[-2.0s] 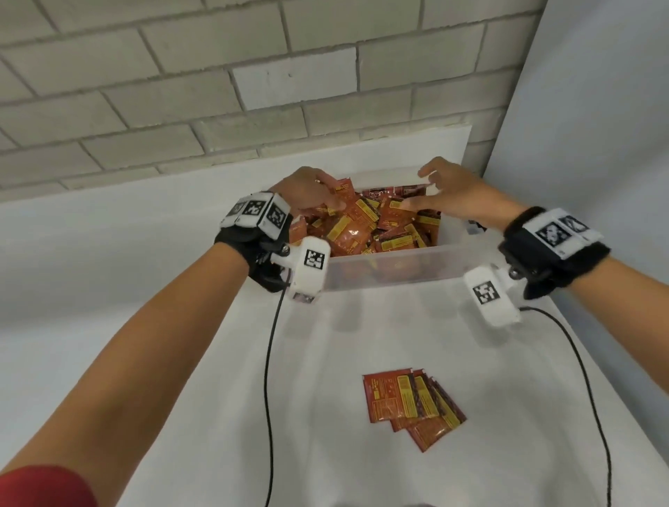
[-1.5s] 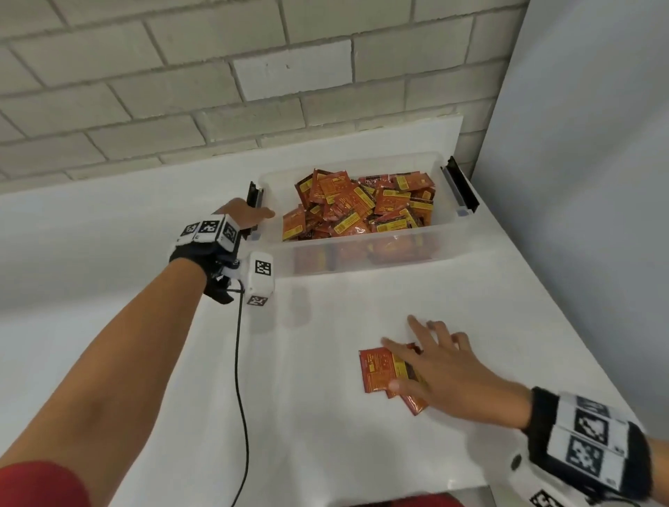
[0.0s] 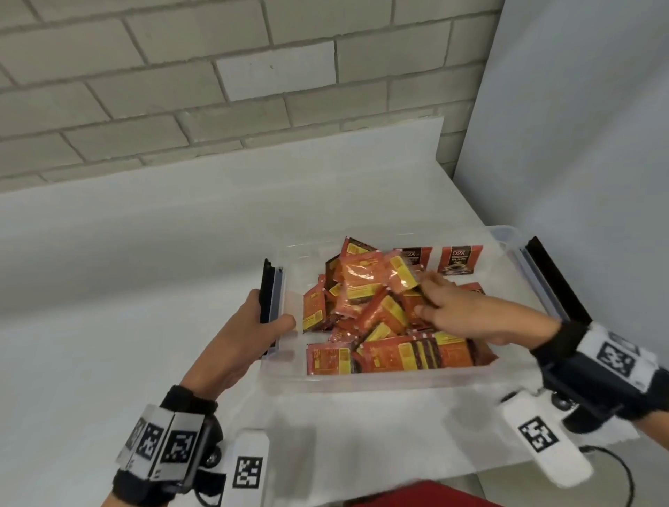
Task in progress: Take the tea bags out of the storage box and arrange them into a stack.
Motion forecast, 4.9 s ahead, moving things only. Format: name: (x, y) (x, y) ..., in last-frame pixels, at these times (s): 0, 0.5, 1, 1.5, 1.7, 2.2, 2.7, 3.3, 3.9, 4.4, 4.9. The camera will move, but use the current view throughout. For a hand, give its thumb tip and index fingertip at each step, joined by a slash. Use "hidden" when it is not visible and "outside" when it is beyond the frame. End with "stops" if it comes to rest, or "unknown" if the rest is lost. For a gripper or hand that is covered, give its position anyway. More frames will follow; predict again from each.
loose heap of orange tea bags: (376, 305) (375, 312) (359, 316) (359, 316) (359, 315) (359, 321) (362, 324) (355, 322) (343, 316) stops
orange and black tea bag: (415, 257) (415, 257) (415, 257) (377, 260) (366, 258) hidden hidden hidden hidden hidden hidden
left hand: (301, 319)/(286, 301) (298, 318)/(288, 298) (302, 313)/(289, 296) (313, 301)/(293, 290) (301, 261)/(275, 233) (294, 261)/(285, 236) stops
right hand: (409, 308)/(408, 275) (413, 294)/(412, 295) (443, 247)/(441, 252) (391, 247)/(396, 254) (369, 254)/(362, 271) (399, 285)/(397, 295) (421, 322)/(427, 307) (393, 315)/(390, 318) (339, 296)/(346, 327) (364, 307)/(377, 343) (350, 251)/(349, 282)

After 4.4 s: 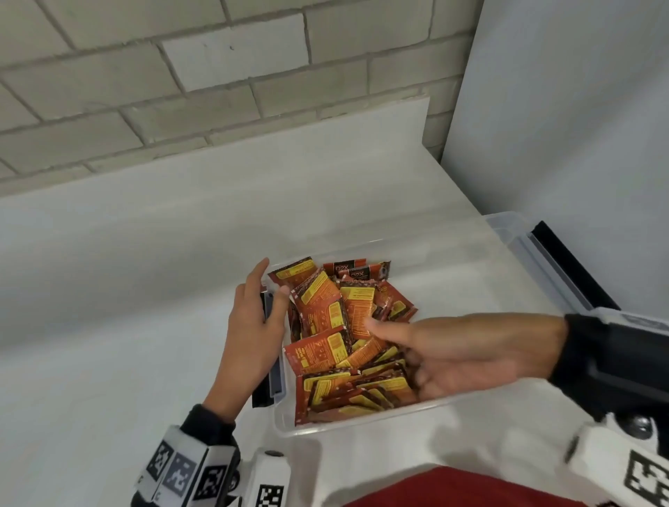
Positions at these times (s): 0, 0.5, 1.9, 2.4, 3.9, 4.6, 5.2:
loose heap of orange tea bags: (345, 343) (346, 341) (370, 365) stops
stack of orange tea bags: (358, 400) (358, 400) (356, 395) (394, 251) (383, 182) (378, 184) (392, 176)
left hand: (285, 282)/(270, 252) (283, 285)/(269, 254) (355, 376)/(347, 373) (379, 221)/(373, 200) (386, 183)/(388, 171) (363, 174)/(364, 171) (348, 160)/(368, 164)
right hand: (368, 333)/(382, 362) (344, 265)/(345, 296) (375, 367)/(383, 362) (388, 244)/(382, 210) (405, 164)/(399, 156) (400, 177)/(402, 161) (416, 170)/(416, 161)

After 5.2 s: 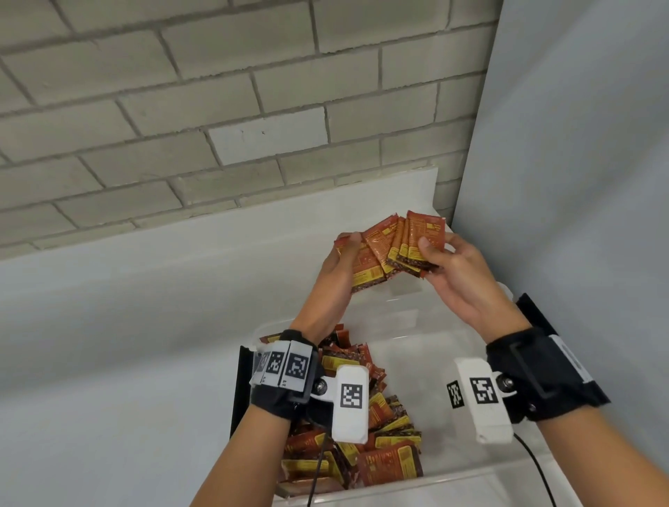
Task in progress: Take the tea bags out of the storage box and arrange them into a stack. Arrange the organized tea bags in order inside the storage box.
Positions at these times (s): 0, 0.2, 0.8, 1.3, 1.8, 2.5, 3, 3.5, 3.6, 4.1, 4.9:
stack of orange tea bags: (392, 249) (385, 251) (374, 270) (384, 277) (384, 281) (385, 280) (382, 274) (363, 266) (356, 264) (350, 261) (377, 279)
orange and black tea bag: hidden hidden hidden hidden hidden hidden (384, 271) (396, 251) (395, 259) (396, 258) (463, 340)
left hand: (354, 231)/(373, 234) (364, 234)/(374, 238) (390, 279)/(401, 274) (411, 278)/(413, 274) (395, 246)/(412, 263) (395, 277)/(408, 276) (376, 244)/(386, 238) (369, 250)/(384, 250) (372, 256)/(380, 253) (377, 260)/(366, 233) (397, 267)/(396, 257)
right hand: (417, 240)/(419, 231) (406, 244)/(404, 236) (384, 271)/(391, 220) (364, 316)/(359, 249) (360, 321)/(380, 228) (360, 311)/(365, 238) (407, 247)/(397, 233) (419, 234)/(407, 234) (415, 241)/(398, 239) (417, 253)/(407, 247) (461, 320)/(451, 324)

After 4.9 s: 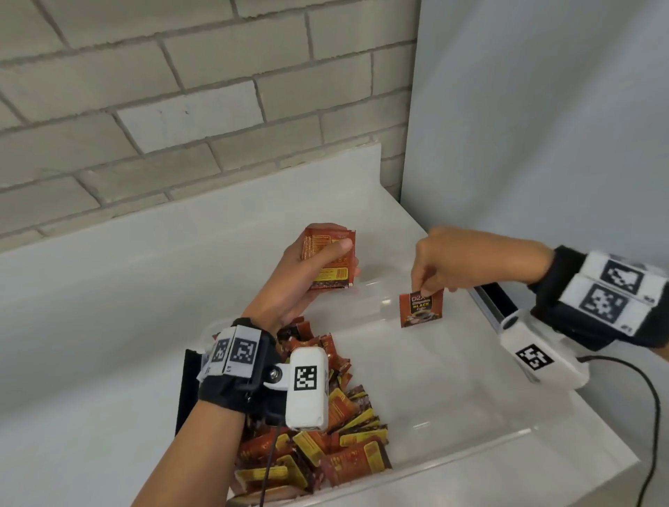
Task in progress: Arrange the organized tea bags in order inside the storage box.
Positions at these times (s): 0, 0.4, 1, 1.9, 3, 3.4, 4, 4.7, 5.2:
stack of orange tea bags: (329, 258) (332, 260) (334, 260) (343, 255) (400, 271) (380, 258) (372, 251) stops
orange and black tea bag: (420, 307) (421, 321) (421, 316) (430, 313) stops
orange and black tea bag: hidden hidden hidden hidden (443, 248) (426, 250) (420, 242) (445, 314) (443, 315)
left hand: (348, 243)/(346, 233) (352, 246)/(351, 236) (355, 248)/(351, 237) (362, 233)/(360, 234) (413, 232)/(431, 247) (410, 246)/(406, 221) (398, 235)/(394, 215) (387, 224)/(388, 222) (387, 224)/(391, 223)
right hand: (417, 288)/(408, 294) (422, 298)/(413, 304) (425, 297)/(415, 298) (448, 280)/(433, 285) (470, 248)/(465, 237) (467, 244)/(455, 229) (440, 257)/(438, 254) (454, 294)/(450, 298) (452, 299)/(448, 299)

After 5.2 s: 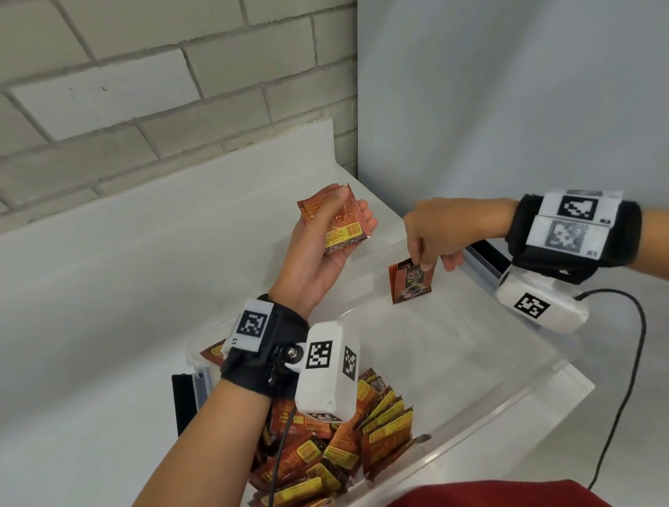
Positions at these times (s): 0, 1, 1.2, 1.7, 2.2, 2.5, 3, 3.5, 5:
stack of orange tea bags: (334, 220) (346, 223) (350, 226) (355, 231) (331, 215) (326, 213) (326, 215) (329, 215) (344, 222)
orange and black tea bag: hidden hidden (362, 222) (387, 197) (384, 199) (401, 220) (430, 307) (418, 284) (423, 279)
left hand: (349, 194)/(352, 193) (358, 201)/(355, 188) (364, 204)/(363, 189) (362, 198)/(375, 200) (358, 207)/(352, 185) (336, 186)/(341, 189) (333, 186)/(340, 188) (334, 183)/(342, 187) (312, 172)/(364, 189)
right hand: (420, 265)/(416, 266) (381, 223)/(374, 203) (378, 222)/(370, 195) (399, 192)/(388, 185) (395, 187)/(389, 195) (412, 226)/(409, 222) (428, 292)/(427, 287) (425, 267)/(428, 260) (390, 191)/(385, 182)

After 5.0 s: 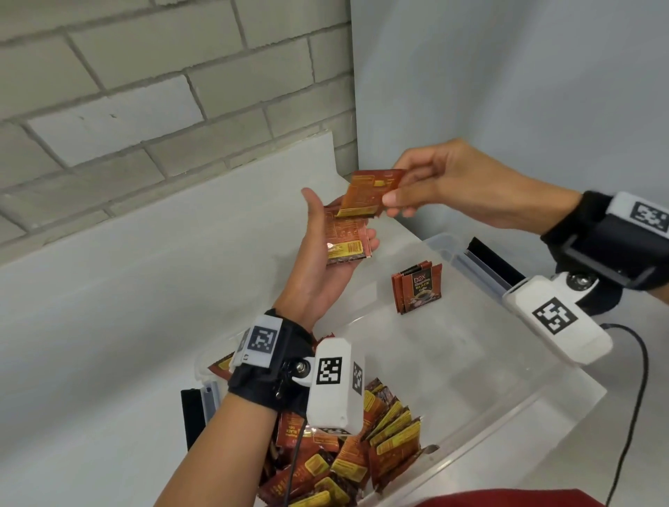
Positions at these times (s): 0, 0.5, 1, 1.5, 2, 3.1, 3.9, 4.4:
stack of orange tea bags: (345, 234) (336, 232) (328, 230) (329, 229) (330, 229) (343, 234) (331, 224) (335, 227)
orange and black tea bag: (369, 193) (370, 215) (408, 273) (433, 314) (423, 293) (444, 337) stops
orange and black tea bag: hidden hidden hidden hidden hidden (358, 184) (379, 212) (454, 333)
left hand: (311, 188)/(363, 201) (354, 213)/(361, 203) (325, 195)/(342, 207) (324, 196)/(341, 208) (329, 199)/(340, 207) (306, 194)/(354, 199) (347, 208)/(355, 198) (327, 199)/(339, 203)
right hand: (388, 202)/(382, 194) (391, 185)/(383, 193) (420, 265)/(426, 265) (435, 296)/(444, 288) (431, 270)/(432, 262) (373, 187)/(377, 174) (389, 217)/(378, 208) (443, 330)/(451, 328)

